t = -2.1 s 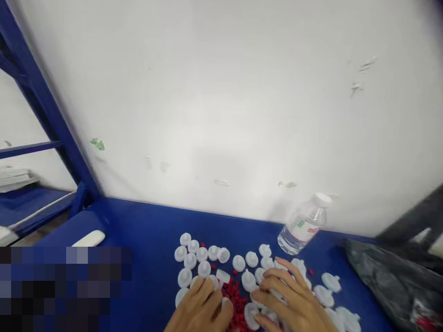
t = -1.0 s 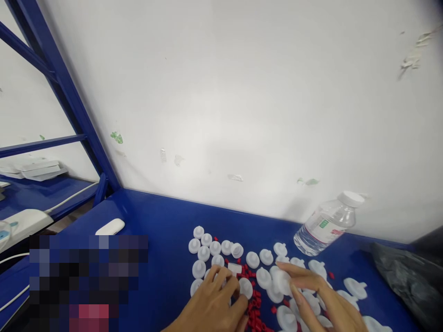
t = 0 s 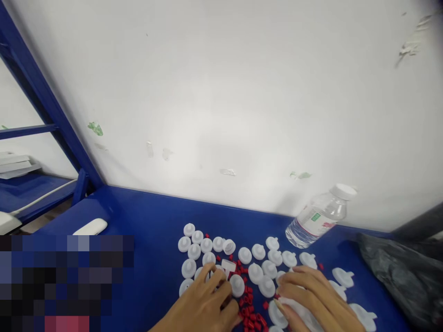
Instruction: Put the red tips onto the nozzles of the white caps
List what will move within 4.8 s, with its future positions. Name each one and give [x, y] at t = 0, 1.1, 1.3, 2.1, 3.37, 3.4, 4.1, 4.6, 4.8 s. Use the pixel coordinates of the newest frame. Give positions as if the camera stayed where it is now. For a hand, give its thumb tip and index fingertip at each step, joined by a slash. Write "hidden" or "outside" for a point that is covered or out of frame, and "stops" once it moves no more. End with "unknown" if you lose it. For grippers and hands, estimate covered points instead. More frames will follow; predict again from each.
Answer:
white nozzle cap: [299, 312] [282, 324] [279, 327] outside outside outside outside outside outside
left hand: [242, 307]/[230, 309] [236, 299]/[245, 298] [239, 308]/[250, 309] [243, 314]/[254, 309] [251, 325]/[246, 298] [253, 330]/[251, 296] outside outside outside/[270, 329]

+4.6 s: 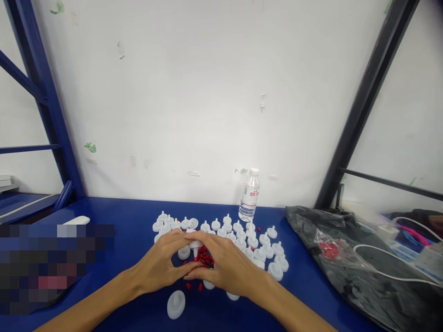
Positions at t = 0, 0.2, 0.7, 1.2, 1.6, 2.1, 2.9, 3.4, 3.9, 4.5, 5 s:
clear water bottle: [249, 196] [249, 196] [249, 196] [249, 196] [249, 196] [249, 196] [249, 196] [249, 196] [225, 196] [222, 201] [219, 202]
white nozzle cap: [195, 244] [196, 239] [188, 224] [150, 216] [149, 219] [146, 223] stops
small red tip: hidden hidden [180, 218] [149, 210] [147, 213] [146, 216] stops
left hand: [197, 260]/[200, 246] [193, 250]/[200, 231] [181, 218]/[183, 222] [153, 215]/[149, 210] [161, 214]/[158, 207] [187, 248]/[184, 248] [185, 234]/[188, 237] [187, 238]/[189, 242] [190, 252]/[191, 254] [128, 224]/[134, 217] unknown
right hand: [187, 282]/[185, 238] [192, 263]/[191, 224] [200, 252]/[193, 227] [202, 250]/[197, 251] [202, 254]/[199, 258] [201, 262]/[201, 262] [201, 260]/[203, 261] [250, 195]/[266, 183] [230, 207]/[228, 191] [234, 202]/[229, 193] [255, 204]/[251, 195]

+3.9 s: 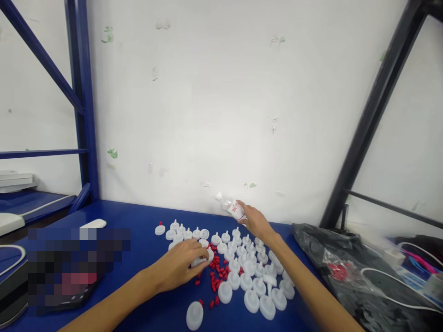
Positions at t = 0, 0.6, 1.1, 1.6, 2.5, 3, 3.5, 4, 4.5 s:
clear water bottle: [233, 208] [229, 213] [223, 213] stops
phone with dark screen: [24, 281] [24, 281] [32, 247] [39, 217] [175, 205] [185, 213] stops
white charging cable: [22, 255] [22, 255] [22, 255] [8, 269] [54, 244] [74, 233] [151, 212] [159, 212] [119, 217]
left hand: [206, 262]/[207, 265] [150, 230]/[153, 223] unknown
right hand: [240, 219]/[238, 203] [245, 216]/[240, 206] [266, 218]/[262, 210] [262, 221]/[257, 212] [259, 223]/[254, 217] [254, 223]/[254, 217] [242, 217]/[240, 215] [243, 219]/[241, 215] [246, 220]/[243, 218]

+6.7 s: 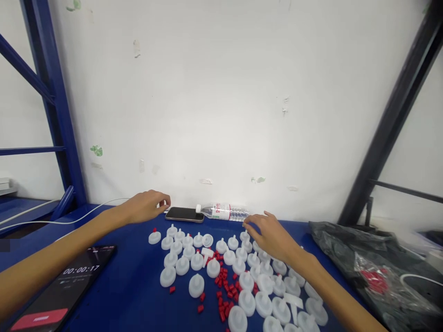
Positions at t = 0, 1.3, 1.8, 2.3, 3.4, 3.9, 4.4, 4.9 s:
left hand: [170, 210]/[168, 207] [180, 281]/[191, 285] unknown
right hand: [246, 224]/[243, 228] [245, 233]/[238, 234] [250, 229]/[242, 227] [247, 231]/[240, 229] [218, 276]/[235, 279] [203, 299]/[225, 301] [205, 304]/[223, 299] [207, 300]/[215, 300]

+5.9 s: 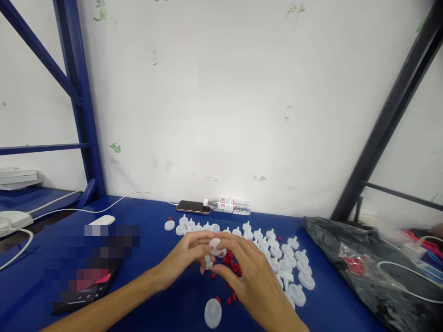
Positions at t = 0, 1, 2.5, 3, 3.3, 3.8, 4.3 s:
white nozzle cap: [217, 247] hidden [166, 238] stops
white nozzle cap: [213, 313] [213, 313] [213, 313] [213, 313] [205, 300] [194, 283] [196, 280]
small red tip: [212, 248] hidden [166, 231] stops
left hand: [216, 244]/[223, 243] [177, 231]/[174, 224] unknown
right hand: [217, 264]/[214, 254] [224, 259]/[216, 261] [227, 260]/[218, 262] [215, 276]/[210, 276] [216, 276]/[215, 281] [213, 267]/[205, 267] [207, 274]/[201, 275]

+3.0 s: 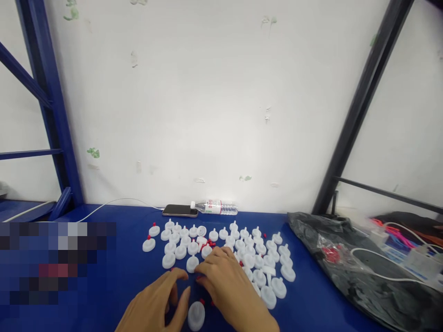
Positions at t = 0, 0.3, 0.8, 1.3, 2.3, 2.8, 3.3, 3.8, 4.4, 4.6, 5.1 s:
white nozzle cap: [196, 315] [189, 305] [178, 289] [178, 286] [172, 294] [138, 263] [132, 262] [131, 263] stops
white nozzle cap: [168, 260] [168, 260] [168, 260] [168, 260] [168, 260] [168, 260] [168, 260] [168, 260] [164, 267] [159, 273] [167, 265]
small red tip: hidden hidden [193, 270] [186, 276] hidden hidden hidden hidden [131, 257] stops
small red tip: hidden hidden hidden hidden hidden [201, 305] [201, 305] hidden hidden hidden [186, 260]
right hand: [200, 280]/[196, 280] [202, 280]/[201, 284] [197, 271]/[189, 271] [189, 278]/[183, 280] [173, 311]/[171, 301] [197, 275]/[185, 260] [192, 288]/[191, 281] [199, 302]/[190, 290] [205, 285]/[182, 283] [199, 271]/[183, 275] [194, 261]/[185, 265]

